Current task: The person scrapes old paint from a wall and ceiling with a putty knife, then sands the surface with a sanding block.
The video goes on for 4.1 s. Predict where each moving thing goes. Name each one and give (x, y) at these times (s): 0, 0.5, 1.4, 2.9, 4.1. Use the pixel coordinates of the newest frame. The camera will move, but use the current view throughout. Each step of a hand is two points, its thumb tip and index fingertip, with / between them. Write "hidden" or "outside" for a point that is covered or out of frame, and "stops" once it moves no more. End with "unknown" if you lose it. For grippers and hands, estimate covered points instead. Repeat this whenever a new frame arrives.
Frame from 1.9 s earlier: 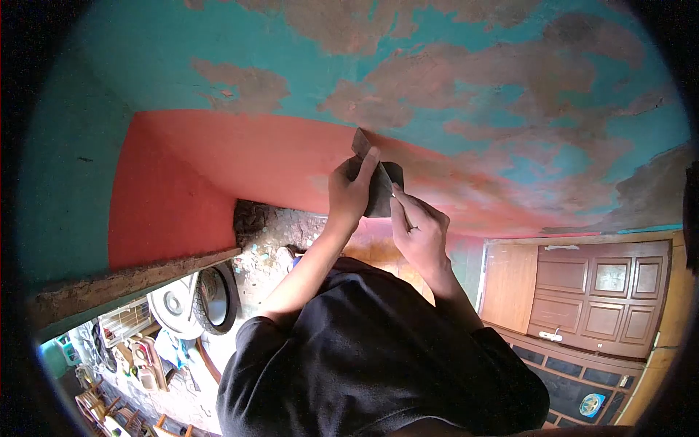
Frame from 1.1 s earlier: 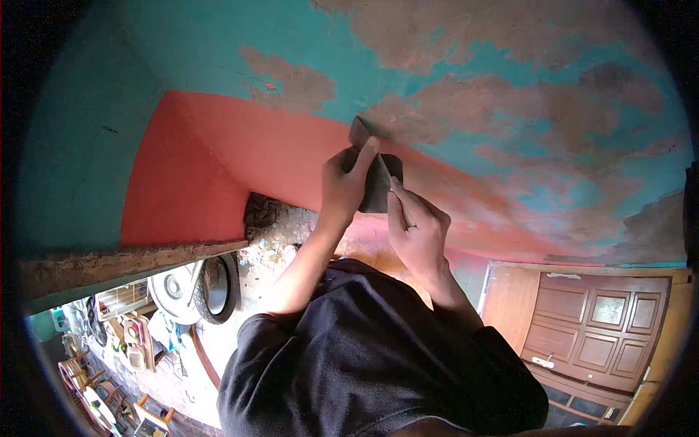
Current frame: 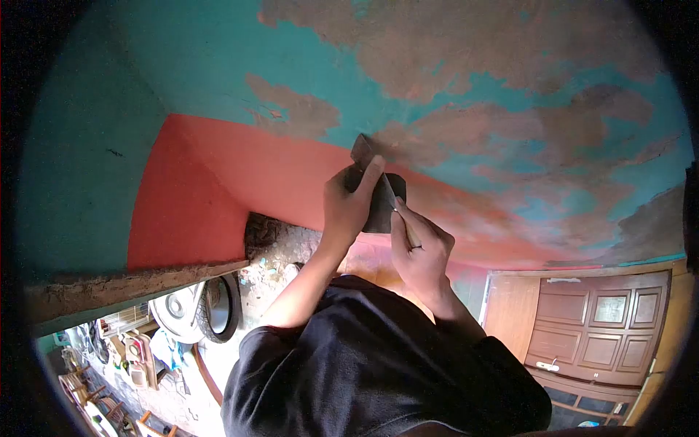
putty knife with wooden handle: (389, 191) (380, 196) (312, 223) (319, 241) (266, 167)
dark sanding pad: (378, 202) (363, 202) (294, 225) (278, 286) (278, 232)
left hand: (376, 160)/(372, 180) (369, 174)/(355, 168) (290, 207)/(290, 200) (277, 292)/(236, 282) (266, 209)/(261, 220)
right hand: (398, 217)/(401, 200) (386, 226)/(395, 214) (319, 261)/(321, 267) (320, 272)/(317, 260) (265, 126)/(262, 125)

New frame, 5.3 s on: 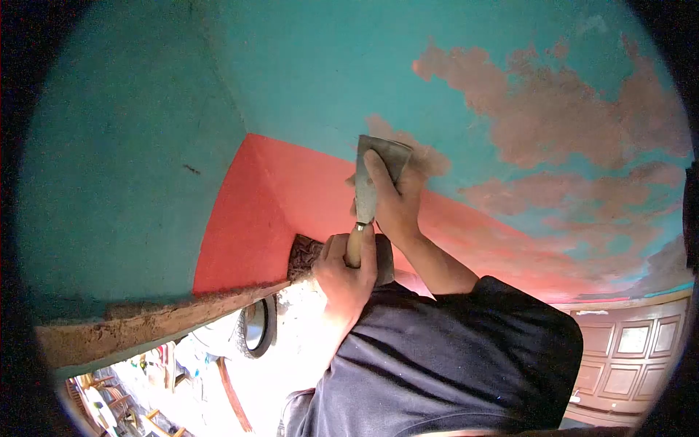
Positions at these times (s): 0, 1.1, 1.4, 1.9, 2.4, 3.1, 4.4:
putty knife with wooden handle: (367, 203) (370, 209) (368, 209) (361, 205) (352, 197) (355, 198) (352, 204)
dark sanding pad: (375, 259) (376, 268) (376, 270) (371, 267) (364, 259) (361, 262) (359, 268)
left hand: (367, 232)/(356, 240) (363, 238)/(355, 249) (362, 235)/(353, 248) (359, 232)/(348, 248) (356, 229)/(342, 244) stops
right hand: (371, 153)/(365, 155) (373, 160)/(368, 163) (374, 158)/(371, 163) (366, 154)/(365, 154) (359, 148)/(356, 144) (357, 138)/(358, 136) (356, 155)/(354, 159)

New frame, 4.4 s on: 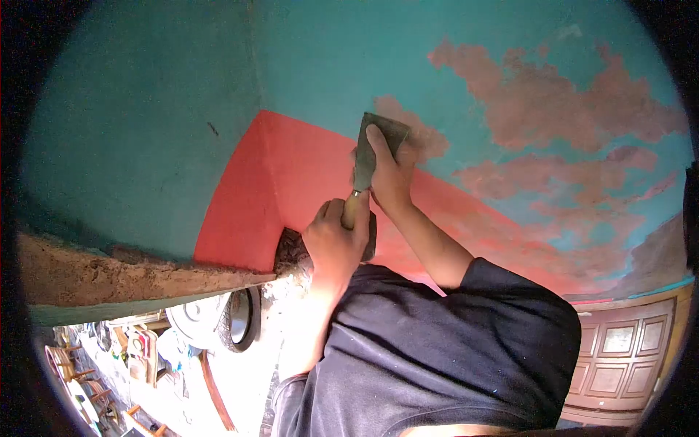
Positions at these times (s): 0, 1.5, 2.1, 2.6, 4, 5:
putty knife with wooden handle: (364, 174) (365, 175) (359, 170) (353, 155) (369, 174) (353, 165)
dark sanding pad: (367, 235) (370, 240) (364, 237) (360, 225) (384, 242) (360, 233)
left hand: (363, 199)/(348, 215) (367, 201)/(350, 219) (358, 195)/(344, 214) (359, 187)/(344, 208) (375, 196)/(361, 219) (356, 186)/(340, 211)
right hand: (370, 129)/(367, 134) (369, 125)/(364, 131) (365, 123)/(360, 130) (361, 107)/(357, 118) (373, 126)/(369, 135) (360, 116)/(355, 128)

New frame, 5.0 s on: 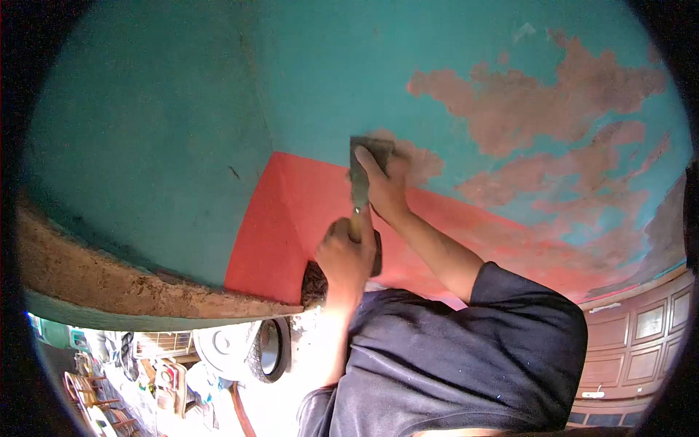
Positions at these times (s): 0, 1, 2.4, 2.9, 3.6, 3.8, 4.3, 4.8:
putty knife with wooden handle: (359, 193) (362, 187) (358, 194) (360, 190) (433, 243) (442, 249) (454, 227) (453, 232)
dark sanding pad: (372, 252) (373, 249) (367, 263) (374, 256) (364, 268) (354, 247) (350, 156) (357, 151)
left hand: (364, 211)/(353, 235) (368, 207)/(354, 230) (362, 213)/(348, 238) (367, 211)/(354, 234) (360, 260)/(322, 251) (353, 238)/(342, 235) (361, 164)/(348, 150) (367, 156)/(359, 134)
right hand: (360, 150)/(357, 160) (363, 143)/(361, 146) (363, 151)/(365, 148) (360, 145)/(361, 146) (430, 208)/(424, 215) (428, 216)/(423, 217) (430, 222)/(430, 226) (428, 237)/(437, 242)

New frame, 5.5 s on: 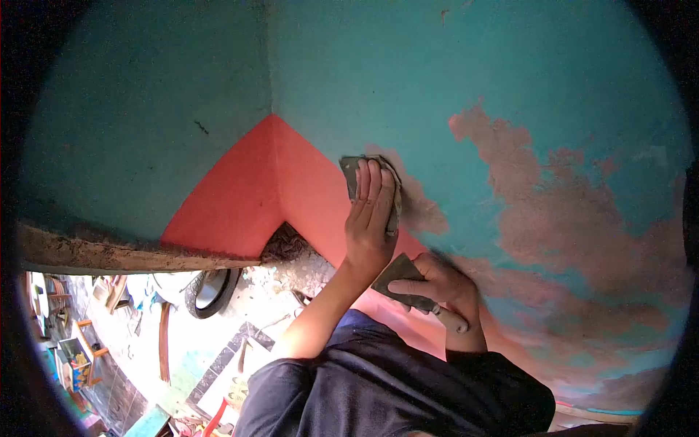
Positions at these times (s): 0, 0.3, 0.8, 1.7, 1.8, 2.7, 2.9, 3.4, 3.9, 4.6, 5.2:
putty knife with wooden handle: (421, 299) (423, 300) (423, 297) (427, 299) (426, 298) (424, 297) (423, 297) (424, 293) (404, 317) (392, 324) (390, 268)
dark sanding pad: (370, 188) (366, 189) (363, 190) (355, 159) (374, 189) (350, 155) (352, 155) (349, 162) (330, 284) (365, 313) (374, 231)
left hand: (379, 193)/(383, 162) (376, 200)/(383, 168) (369, 201)/(374, 168) (365, 179)/(373, 140) (383, 205)/(391, 171) (362, 173)/(364, 137) (371, 178)/(373, 144) (361, 184)/(369, 148) (323, 271)/(321, 252) (375, 296)/(378, 290) (399, 228)/(398, 226)
right hand: (391, 291)/(399, 296) (398, 291)/(404, 296) (405, 274)/(410, 267) (409, 276)/(412, 271) (404, 284)/(406, 276) (402, 279)/(405, 278) (398, 285)/(400, 282) (403, 271)/(406, 270) (386, 294)/(383, 297) (386, 296)/(378, 298) (404, 244)/(392, 241)

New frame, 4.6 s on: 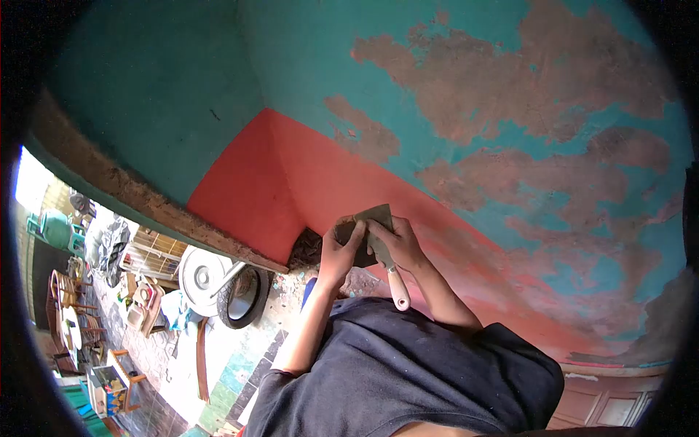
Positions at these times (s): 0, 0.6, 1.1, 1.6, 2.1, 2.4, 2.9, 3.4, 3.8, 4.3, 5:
putty knife with wooden handle: (383, 252) (360, 185) (365, 198) (345, 176) (340, 164) (339, 163) (345, 156) (350, 164) (346, 155) (347, 156) (350, 163)
dark sanding pad: (355, 243) (342, 161) (349, 168) (342, 152) (338, 137) (337, 132) (340, 124) (342, 135) (337, 123) (332, 155) (334, 159)
left hand: (359, 222)/(364, 221) (360, 153)/(363, 155) (367, 149)/(369, 158) (360, 132)/(362, 146) (358, 122)/(361, 139) (358, 118)/(358, 135) (362, 108)/(363, 127) (362, 117)/(362, 134) (355, 104)/(358, 124) (339, 127)/(346, 139) (343, 131)/(351, 142)
right hand: (371, 223)/(366, 229) (365, 162)/(360, 167) (363, 182)/(356, 189) (353, 153)/(342, 159) (350, 148)/(339, 148) (352, 147)/(343, 147) (355, 138)/(347, 139) (358, 142)/(349, 146) (354, 134)/(346, 140) (343, 133)/(342, 147) (346, 141)/(351, 147)

